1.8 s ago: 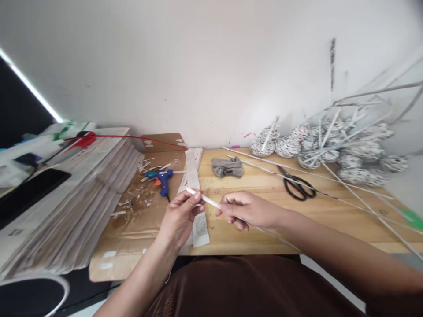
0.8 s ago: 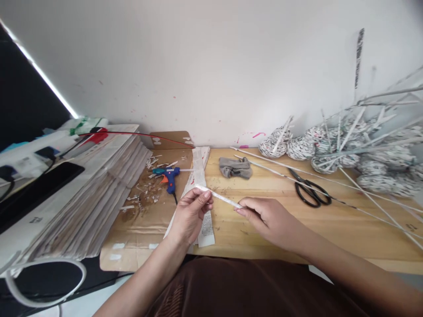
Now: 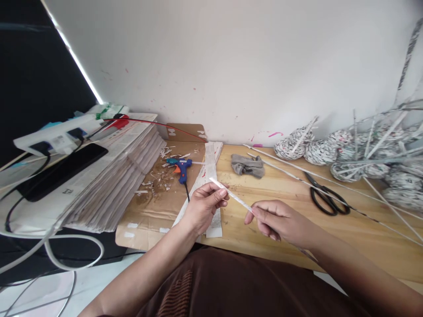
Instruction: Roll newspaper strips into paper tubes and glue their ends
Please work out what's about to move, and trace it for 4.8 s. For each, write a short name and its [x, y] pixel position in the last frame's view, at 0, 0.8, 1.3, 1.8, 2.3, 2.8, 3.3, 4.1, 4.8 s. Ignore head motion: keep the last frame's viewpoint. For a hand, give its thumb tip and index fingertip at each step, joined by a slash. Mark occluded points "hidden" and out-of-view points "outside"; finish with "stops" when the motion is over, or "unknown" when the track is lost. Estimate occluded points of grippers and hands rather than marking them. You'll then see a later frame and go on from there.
rolled newspaper tube: [271, 225] [268, 218] [333, 182] stops
gray cloth: [247, 166] [247, 166] [247, 166] [245, 166] [250, 171] [252, 173] [256, 174] [256, 178] [255, 173]
left hand: [226, 192]/[225, 189] [222, 190]/[222, 190] [206, 210]/[202, 216] [210, 196]/[204, 210] [240, 175]/[242, 177] [241, 174]/[239, 174] [244, 175]/[238, 177] [244, 180]/[244, 175] [231, 223]/[227, 217]
right hand: [252, 207]/[247, 224] [252, 214]/[259, 224] [291, 162]/[289, 160] [249, 173]/[250, 163] [253, 174]/[251, 171] [251, 176]/[247, 174] [251, 175]/[250, 174] [252, 174]/[250, 174] [254, 170]/[251, 157]

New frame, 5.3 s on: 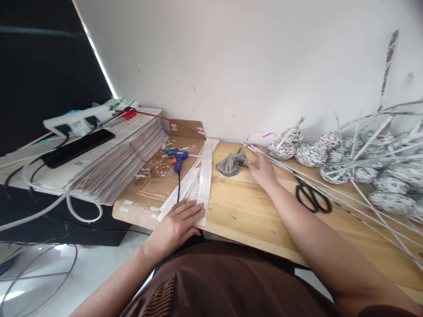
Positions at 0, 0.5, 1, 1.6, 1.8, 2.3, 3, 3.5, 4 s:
long newspaper strip with black print: [205, 182] [206, 181] [206, 179] [199, 201] [195, 207] [195, 227] [188, 246] [194, 236] [199, 231]
left hand: [198, 231]/[206, 213] [196, 203]/[194, 202] [213, 189]/[202, 173] [169, 255]/[179, 250] [170, 254]/[178, 248] [124, 262]/[139, 262] [152, 275]/[150, 284] [199, 185]/[206, 177] [203, 168]/[210, 161]
right hand: [248, 161]/[250, 154] [226, 179]/[223, 171] [217, 192]/[220, 192] [239, 162]/[241, 166] [249, 153]/[250, 159] [276, 144]/[275, 149] [241, 161]/[241, 163] [233, 169]/[234, 172] [233, 169]/[232, 171]

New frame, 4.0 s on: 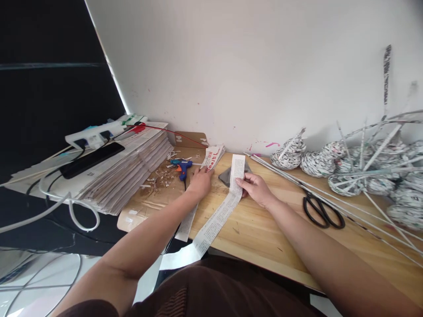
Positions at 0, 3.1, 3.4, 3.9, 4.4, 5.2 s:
gray cloth: [227, 177] [239, 183] [237, 181] [230, 179] [242, 179] [233, 158]
long newspaper strip with black print: [200, 245] [234, 263] [238, 279] [218, 243] [225, 226] [227, 215]
left hand: [206, 178]/[214, 171] [230, 269]/[230, 269] [235, 277]/[237, 280] [241, 197]/[237, 199] [239, 172]/[243, 174] [233, 168]/[237, 169]
right hand: [235, 179]/[235, 182] [238, 186]/[234, 177] [246, 182]/[241, 179] [239, 185]/[238, 181] [243, 182]/[243, 186] [239, 181]/[237, 163]

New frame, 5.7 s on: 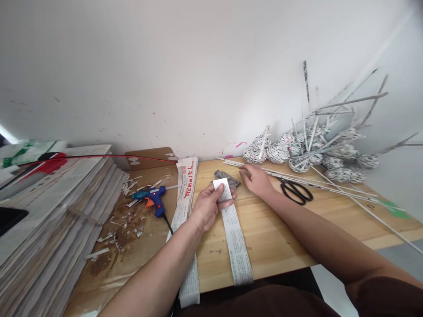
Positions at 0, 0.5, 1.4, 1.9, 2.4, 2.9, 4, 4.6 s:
left hand: [225, 185]/[228, 186] [230, 189]/[232, 190] [230, 187]/[233, 188] [232, 189]/[234, 191] stops
right hand: [242, 172]/[239, 168] [248, 172]/[241, 169] [227, 187]/[225, 193] [230, 190]/[222, 191] [229, 189]/[225, 193] [229, 187]/[226, 191] [229, 186]/[228, 191] [232, 184]/[229, 191]

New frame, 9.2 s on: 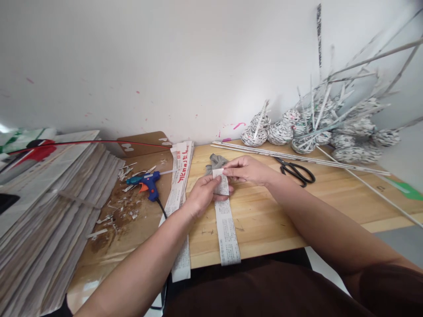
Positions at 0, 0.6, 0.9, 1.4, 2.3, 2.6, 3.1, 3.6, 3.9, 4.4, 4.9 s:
left hand: [224, 176]/[229, 179] [223, 174]/[228, 179] [224, 175]/[228, 179] [224, 176]/[229, 179] [224, 177]/[229, 180] [222, 176]/[228, 178] [223, 175]/[228, 180] [216, 169]/[221, 173] [217, 170]/[223, 174] [218, 170]/[223, 174] [220, 172]/[225, 176]
right hand: [222, 173]/[221, 176] [223, 172]/[222, 175] [220, 171]/[223, 176] [220, 171]/[224, 177] [217, 171]/[223, 175] [222, 163]/[225, 173] [222, 170]/[223, 176] [220, 173]/[219, 169] [219, 164]/[225, 170] [221, 167]/[218, 171] [220, 167]/[218, 173]

